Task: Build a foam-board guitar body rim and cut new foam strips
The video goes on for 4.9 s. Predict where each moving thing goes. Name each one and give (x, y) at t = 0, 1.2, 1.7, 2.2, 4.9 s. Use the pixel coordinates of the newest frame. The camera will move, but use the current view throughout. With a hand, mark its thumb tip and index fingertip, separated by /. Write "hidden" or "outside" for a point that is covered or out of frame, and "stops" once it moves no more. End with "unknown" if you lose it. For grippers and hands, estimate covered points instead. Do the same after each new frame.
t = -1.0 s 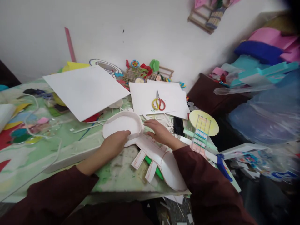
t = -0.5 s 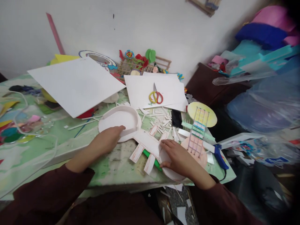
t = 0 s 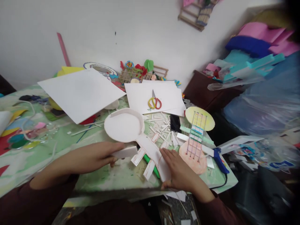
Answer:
white foam-board guitar cutout: (148, 146) (151, 114) (141, 124) (144, 127) (144, 127)
long white foam strip: (89, 162) (85, 155) (105, 147) (114, 148) (105, 150)
blue hot glue gun: (219, 159) (219, 159) (219, 159) (215, 152) hidden
left hand: (115, 159)/(126, 148) (112, 139)/(115, 131) (125, 140)/(127, 132) (133, 142)/(133, 140) (129, 128)/(129, 130)
right hand: (162, 190)/(160, 151) (162, 141)/(160, 128) (146, 144)/(149, 132) (211, 156)/(211, 148) unknown

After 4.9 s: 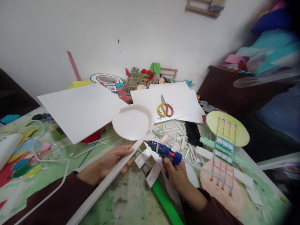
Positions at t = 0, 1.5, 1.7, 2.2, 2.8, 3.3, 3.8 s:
long white foam strip: (107, 182) (104, 187) (104, 187) (103, 187) (103, 188) (102, 188) (88, 191)
blue hot glue gun: hidden (164, 158) (164, 158) (162, 161) (159, 164) (156, 169) (202, 143)
left hand: (135, 150)/(136, 152) (137, 150)/(135, 152) (137, 150)/(136, 153) (136, 150)/(136, 151) (136, 150)/(135, 152) (136, 151)/(136, 151) (127, 141)/(126, 145)

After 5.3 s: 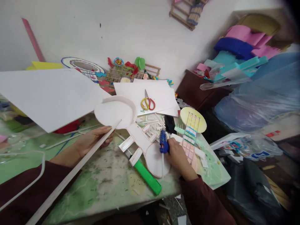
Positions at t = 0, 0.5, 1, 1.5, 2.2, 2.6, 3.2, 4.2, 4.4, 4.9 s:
white foam-board guitar cutout: (139, 137) (139, 137) (139, 137) (139, 137) (139, 137) (139, 137) (139, 137) (119, 144) (120, 146) (121, 147)
long white foam strip: (81, 164) (80, 167) (82, 166) (82, 165) (77, 170) (75, 171) (77, 172) (63, 159) (72, 149) (86, 121)
blue hot glue gun: (164, 141) (176, 145) (166, 141) (165, 137) (162, 137) (166, 134) (162, 133) (161, 129) stops
yellow and peach model guitar: (190, 136) (200, 141) stops
large white foam board: (54, 95) (54, 95) (54, 95) (54, 95) (54, 95) (54, 95) (54, 95) (54, 95) (61, 95) (63, 98)
left hand: (113, 130)/(114, 131) (114, 130)/(113, 132) (115, 130)/(113, 134) (114, 130)/(114, 134) (114, 130)/(111, 134) (113, 130)/(111, 135) (115, 131)/(113, 135) (109, 119)/(109, 120) (110, 118)/(109, 121) (109, 125)/(113, 127)
right hand: (168, 149)/(166, 146) (181, 153)/(179, 150) (173, 142)/(169, 143) (171, 142)/(168, 140) (170, 142)/(165, 138) (170, 140)/(168, 137) (166, 140)/(165, 136) (131, 126)/(134, 127) (131, 129)/(134, 130) (128, 127)/(133, 129)

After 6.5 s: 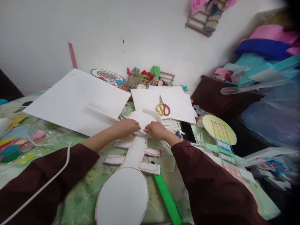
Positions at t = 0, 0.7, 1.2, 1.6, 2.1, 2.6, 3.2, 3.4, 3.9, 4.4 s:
white foam-board guitar cutout: (136, 153) (139, 155) (141, 158) (148, 160) stops
long white foam strip: (115, 121) (120, 119) (126, 114) (132, 115) (131, 117) (124, 121) (124, 122) (122, 121) (121, 129) (122, 128)
large white foam board: (81, 101) (81, 105) (87, 108) (91, 110) (86, 110) (86, 113) (25, 111) (31, 109) stops
left hand: (131, 129)/(135, 132) (136, 131)/(137, 134) (139, 130)/(139, 134) (144, 132)/(143, 136) (146, 132)/(147, 134) (121, 143)/(122, 144) (120, 127)/(124, 120) (135, 133)/(137, 130) (134, 135)/(133, 135) (135, 134)/(132, 136)
right hand: (144, 130)/(148, 133) (145, 133)/(150, 136) (147, 134)/(151, 136) (151, 137)/(154, 138) (150, 139)/(154, 140) (150, 139)/(155, 140) (150, 139)/(155, 140) (150, 139)/(155, 140) (149, 139)/(155, 140) (149, 140)/(153, 140)

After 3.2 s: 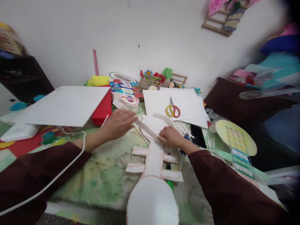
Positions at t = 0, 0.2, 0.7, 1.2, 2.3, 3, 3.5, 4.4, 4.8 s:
long white foam strip: (135, 120) (133, 120) (132, 127) (133, 126) (131, 126) (131, 127) (131, 127) (131, 125) (132, 123)
left hand: (132, 124)/(136, 118) (144, 132)/(146, 129) (143, 133)/(143, 134) (144, 133)/(142, 134) (143, 133)/(143, 134) (143, 133)/(143, 134) (143, 133)/(143, 133) (139, 130)/(139, 132) (136, 127)/(138, 130)

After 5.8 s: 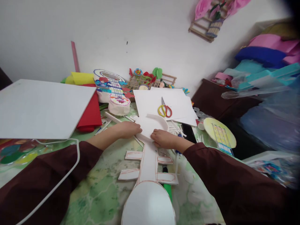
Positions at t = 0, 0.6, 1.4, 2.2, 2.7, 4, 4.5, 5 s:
left hand: (134, 132)/(136, 135) (140, 136)/(140, 138) (138, 136)/(139, 139) (146, 139)/(148, 140) stops

